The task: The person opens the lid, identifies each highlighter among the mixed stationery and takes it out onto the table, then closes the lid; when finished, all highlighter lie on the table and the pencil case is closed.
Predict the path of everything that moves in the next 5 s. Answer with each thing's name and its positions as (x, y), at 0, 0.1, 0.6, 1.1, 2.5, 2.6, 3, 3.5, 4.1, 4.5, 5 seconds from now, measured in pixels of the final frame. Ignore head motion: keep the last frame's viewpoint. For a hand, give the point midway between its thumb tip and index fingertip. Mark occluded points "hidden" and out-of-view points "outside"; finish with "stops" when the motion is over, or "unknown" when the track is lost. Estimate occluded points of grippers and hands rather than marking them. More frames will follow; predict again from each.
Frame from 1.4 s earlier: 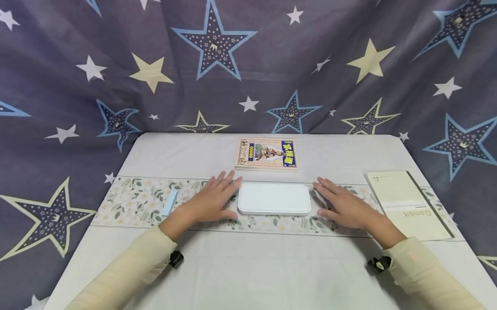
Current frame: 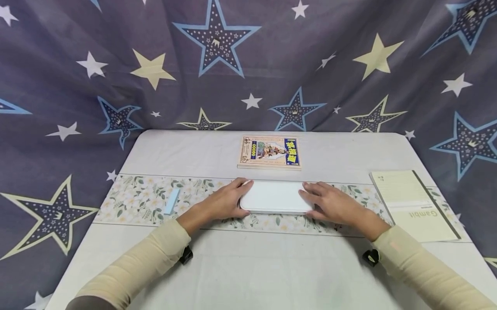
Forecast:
white pencil case: (275, 197) (275, 197) (276, 196) (276, 194) (277, 188) stops
left hand: (247, 195) (247, 195) (247, 195) (246, 193) (240, 187) stops
right hand: (297, 203) (297, 203) (298, 198) (300, 193) (304, 165) (304, 164) (303, 159) (305, 159) (305, 158) (305, 158) (294, 170)

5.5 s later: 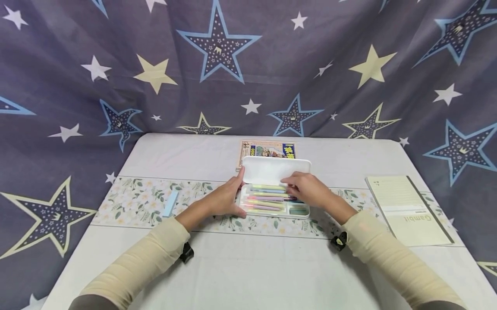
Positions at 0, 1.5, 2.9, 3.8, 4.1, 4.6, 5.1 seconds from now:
yellow highlighter: (269, 187) (283, 185) (334, 188) stops
right hand: (278, 184) (292, 185) (343, 190) (344, 189) (339, 185) (312, 186) (287, 191)

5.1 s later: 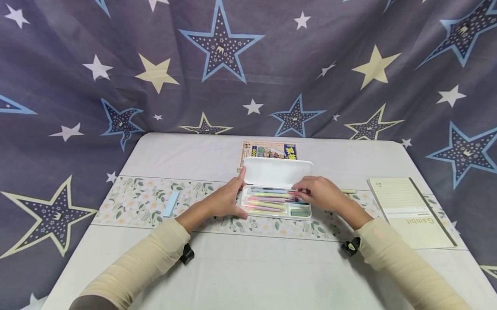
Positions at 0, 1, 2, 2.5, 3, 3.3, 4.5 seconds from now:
yellow highlighter: (269, 195) (270, 195) (278, 194) (295, 191) (317, 193) (328, 194) (337, 193)
right hand: (288, 192) (280, 196) (288, 194) (304, 193) (326, 194) (337, 196) (348, 194)

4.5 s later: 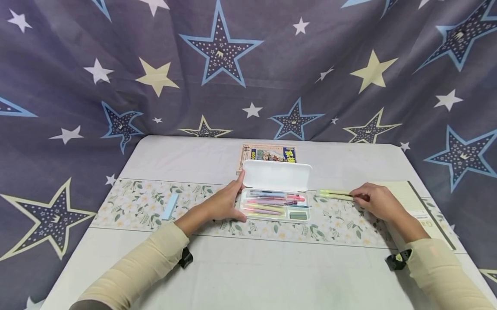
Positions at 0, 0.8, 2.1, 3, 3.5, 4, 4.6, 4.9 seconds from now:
pinkish purple highlighter: (266, 201) (266, 201) (266, 201) (268, 201) (275, 200) (281, 199) (303, 197) (316, 198)
right hand: (347, 197) (324, 194) (275, 201) (275, 201) (283, 199) (292, 199) (312, 197) (323, 198)

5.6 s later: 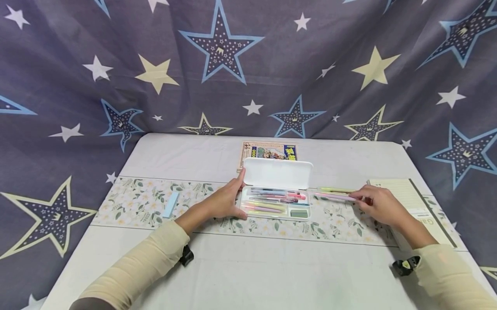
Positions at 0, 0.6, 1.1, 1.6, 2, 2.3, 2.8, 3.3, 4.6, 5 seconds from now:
right hand: (346, 199) (350, 199) (348, 197) (329, 192) (313, 191) (299, 190) (283, 193) (276, 193) (278, 194) (287, 194)

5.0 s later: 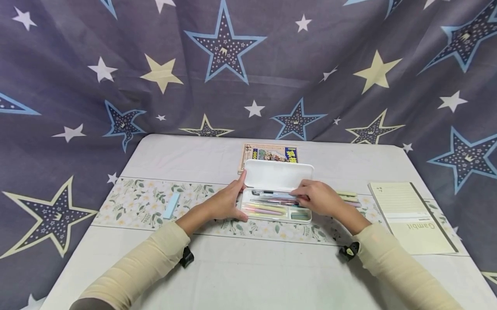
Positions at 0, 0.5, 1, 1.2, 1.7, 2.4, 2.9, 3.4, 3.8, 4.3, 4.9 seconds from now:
light blue highlighter: (280, 196) (298, 197) (319, 200) (326, 202) (337, 206) stops
right hand: (288, 196) (305, 198) (327, 202) (333, 204) (343, 207) (348, 207) (343, 205) (329, 202) (316, 200) (295, 202) (279, 207)

